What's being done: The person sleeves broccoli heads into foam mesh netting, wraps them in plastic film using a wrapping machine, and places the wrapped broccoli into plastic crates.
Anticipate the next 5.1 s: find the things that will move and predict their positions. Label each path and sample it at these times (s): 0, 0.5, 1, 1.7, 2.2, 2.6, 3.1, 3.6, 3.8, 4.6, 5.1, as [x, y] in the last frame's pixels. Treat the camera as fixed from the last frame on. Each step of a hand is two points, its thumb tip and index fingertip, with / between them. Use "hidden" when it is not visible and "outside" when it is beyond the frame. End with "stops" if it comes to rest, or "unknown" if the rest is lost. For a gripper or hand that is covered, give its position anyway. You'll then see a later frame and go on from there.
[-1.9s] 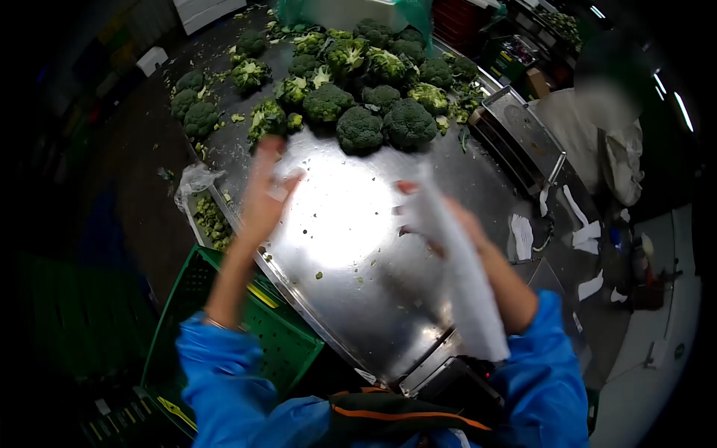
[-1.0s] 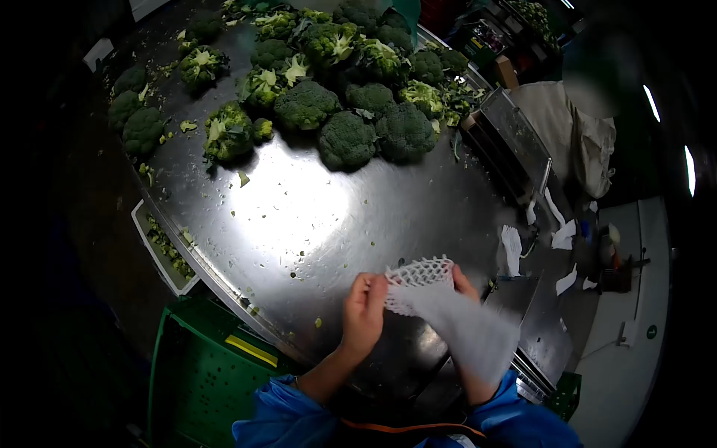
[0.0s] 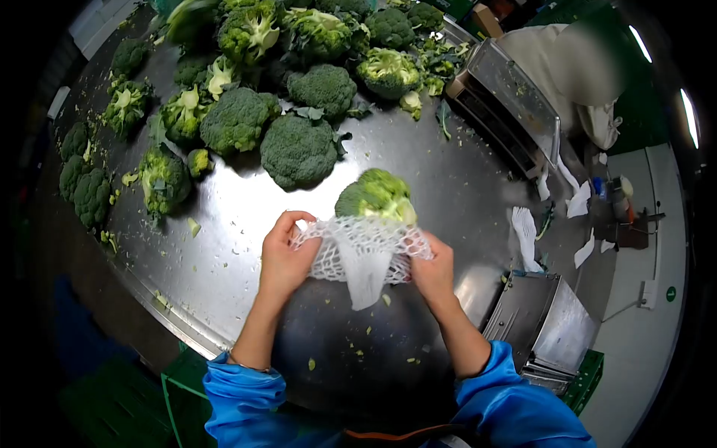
broccoli head: [375, 202] [352, 221] [402, 399] [387, 332] [343, 378] stops
broccoli head: [299, 151] [299, 151] [299, 151] [299, 151] [299, 151] [299, 151] [299, 151] [299, 151] [299, 151] [357, 235] [354, 346]
white foam net sleeve: [362, 252] [349, 205] [388, 381] [383, 339] [343, 377] stops
white foam net sleeve: [524, 236] [524, 236] [524, 236] [524, 236] [489, 228] [437, 381] [425, 388] [359, 316] [278, 153] [354, 230] [357, 345]
left hand: [321, 239]/[318, 221] [300, 204]/[294, 201] [345, 336]/[376, 333] [331, 350]/[347, 327] [301, 364]/[284, 346] [386, 349]/[384, 334] [366, 372]/[365, 340] [296, 323]/[296, 303] [253, 176]/[250, 178] [298, 214]/[315, 230] [267, 306]/[290, 320]
right hand: [409, 237]/[407, 237] [392, 178]/[374, 190] [433, 360]/[411, 354] [451, 314]/[454, 308] [497, 212]/[492, 206] [417, 306]/[407, 311] [396, 337]/[386, 327] [392, 293]/[385, 263] [303, 132]/[302, 107] [393, 200]/[379, 213] [429, 276]/[416, 285]

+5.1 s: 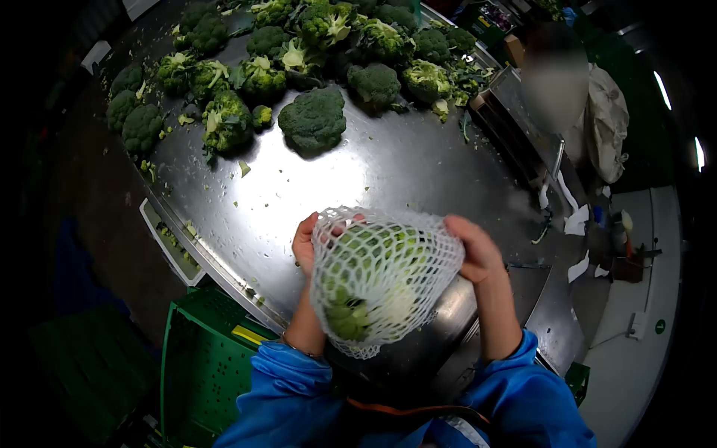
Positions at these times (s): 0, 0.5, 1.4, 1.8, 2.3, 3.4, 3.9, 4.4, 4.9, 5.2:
broccoli head: [375, 280] [475, 307] [405, 344] stops
broccoli head: [313, 121] [313, 121] [313, 121] [313, 121] [313, 121] [418, 236] [418, 235] [432, 218] [437, 227] [437, 227]
white foam net sleeve: [379, 280] [470, 299] [404, 346] stops
white foam net sleeve: hidden hidden [525, 211] [508, 272] [499, 345] [406, 301] [425, 283] [447, 253] [490, 346] [481, 368]
broccoli leaf: hidden hidden [460, 152] [460, 152] [460, 152] [406, 228] [401, 236] [275, 180] hidden hidden
left hand: [318, 219]/[341, 224] [392, 205]/[391, 199] [420, 151]/[422, 126] [518, 229]/[511, 209] [440, 231]/[424, 196] [420, 232]/[432, 238] [406, 235]/[419, 242] [282, 191]/[293, 188] [450, 305]/[445, 295] [452, 335]/[453, 326]
right hand: [446, 219]/[436, 227] [499, 281]/[485, 268] [555, 203]/[550, 209] [543, 218]/[532, 210] [492, 283]/[479, 283] [425, 261]/[447, 222] [428, 255]/[434, 218] [458, 227]/[456, 220] [481, 288]/[463, 281] [489, 297]/[473, 290]

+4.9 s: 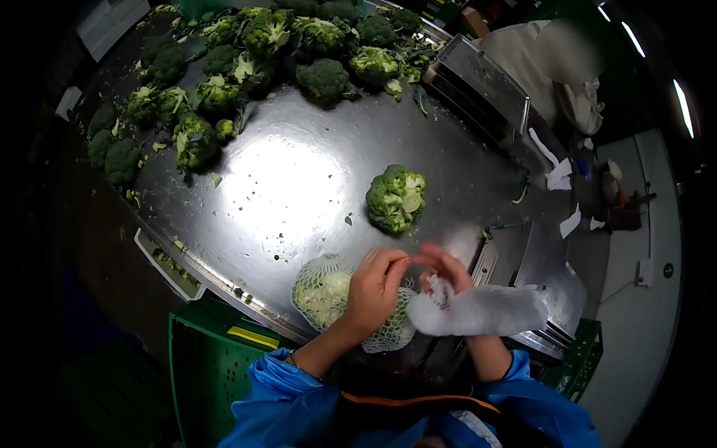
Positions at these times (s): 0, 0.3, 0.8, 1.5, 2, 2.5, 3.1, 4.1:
broccoli head: [395, 199] [395, 199] [395, 199] [391, 213] [391, 241] [403, 246] stops
broccoli head: hidden hidden hidden hidden [458, 158] [458, 158] [491, 199] [468, 148]
white foam net sleeve: [476, 310] [469, 333] [421, 320] [394, 209] [390, 240] [402, 247] stops
white foam net sleeve: [543, 148] [543, 148] [543, 148] [543, 148] [543, 148] [543, 148] [543, 148] [490, 293]
left hand: [413, 269]/[407, 260] [423, 301]/[423, 291] [359, 260]/[374, 264] [346, 174]/[363, 187] [361, 218]/[389, 215] [396, 215]/[398, 234] [471, 225]/[505, 213] [481, 245]/[479, 238]
right hand: [447, 250]/[429, 246] [457, 257]/[441, 253] [448, 300]/[433, 290] [437, 169]/[419, 182] [459, 257]/[443, 260] [521, 183]/[514, 186] [544, 192]/[545, 179] [516, 227]/[510, 221]

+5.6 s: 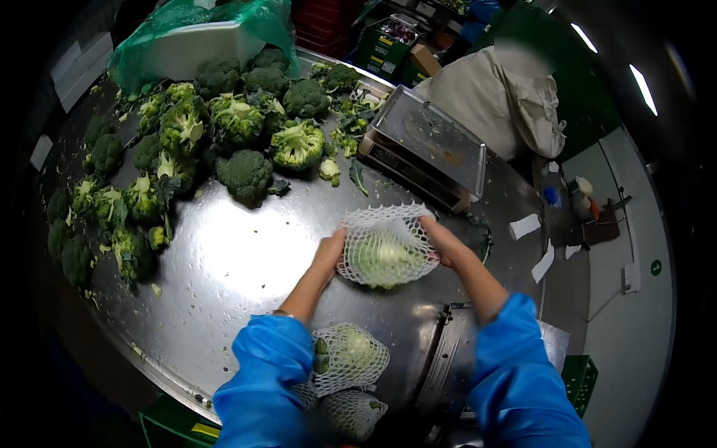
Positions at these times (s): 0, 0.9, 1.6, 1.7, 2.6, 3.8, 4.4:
broccoli head: [387, 258] [328, 318] [275, 355] stops
white foam net sleeve: [387, 243] [323, 334] [275, 356] stops
white foam net sleeve: [543, 263] [543, 263] [545, 259] [545, 260] [415, 283] [294, 374] [202, 231]
left hand: [345, 227]/[351, 240] [277, 309]/[280, 299] [281, 321]/[277, 328] [279, 309]/[273, 317] [409, 296]/[410, 260] [184, 363]/[195, 359] [160, 248]/[177, 259]
right hand: [419, 218]/[406, 231] [367, 326]/[369, 292] [538, 275]/[542, 263] [538, 279]/[544, 266] [420, 310]/[422, 276] [272, 354]/[258, 351] [200, 197]/[221, 202]

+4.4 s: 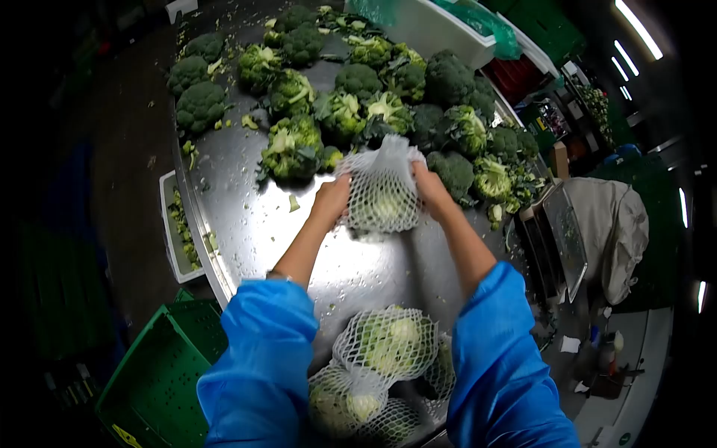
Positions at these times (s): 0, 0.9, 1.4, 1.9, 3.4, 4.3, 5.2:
broccoli head: [383, 204] [570, 373] [530, 356] [552, 289] [580, 236] outside outside
white foam net sleeve: [382, 187] [608, 413] [565, 378] [560, 288] [580, 236] outside outside
left hand: [342, 172]/[342, 192] [514, 407]/[513, 372] [527, 392]/[514, 351] [544, 306]/[532, 276] [331, 263]/[328, 269] [541, 444]/[555, 438] outside
right hand: [414, 161]/[417, 177] [588, 425]/[580, 374] [565, 407]/[566, 399] [570, 306]/[558, 298] [599, 224]/[610, 243] outside/[563, 437] outside

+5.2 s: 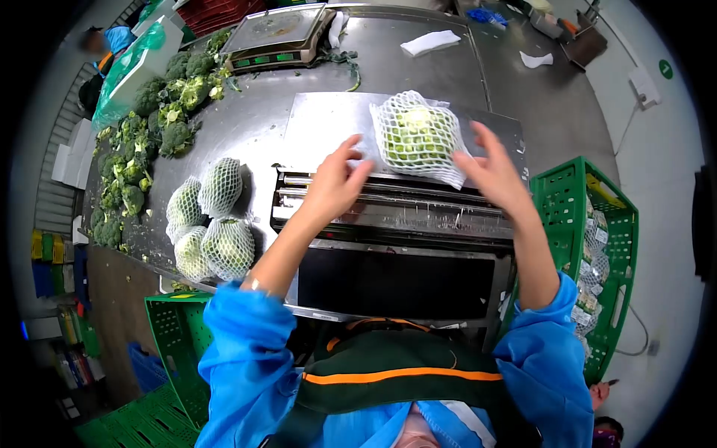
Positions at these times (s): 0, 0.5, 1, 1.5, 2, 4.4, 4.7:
clear plastic film: [392, 207] [396, 219] [393, 215] [404, 82] [418, 146] hidden hidden
left hand: [365, 166]/[355, 142] [329, 201]/[320, 212] [319, 210]/[306, 224] [279, 38]/[304, 49] [379, 165]/[369, 85] unknown
right hand: [465, 161]/[482, 134] [475, 222]/[479, 230] [467, 215]/[477, 220] [540, 71]/[531, 64] [447, 160]/[451, 116] [531, 344]/[547, 344] [581, 328]/[597, 320]

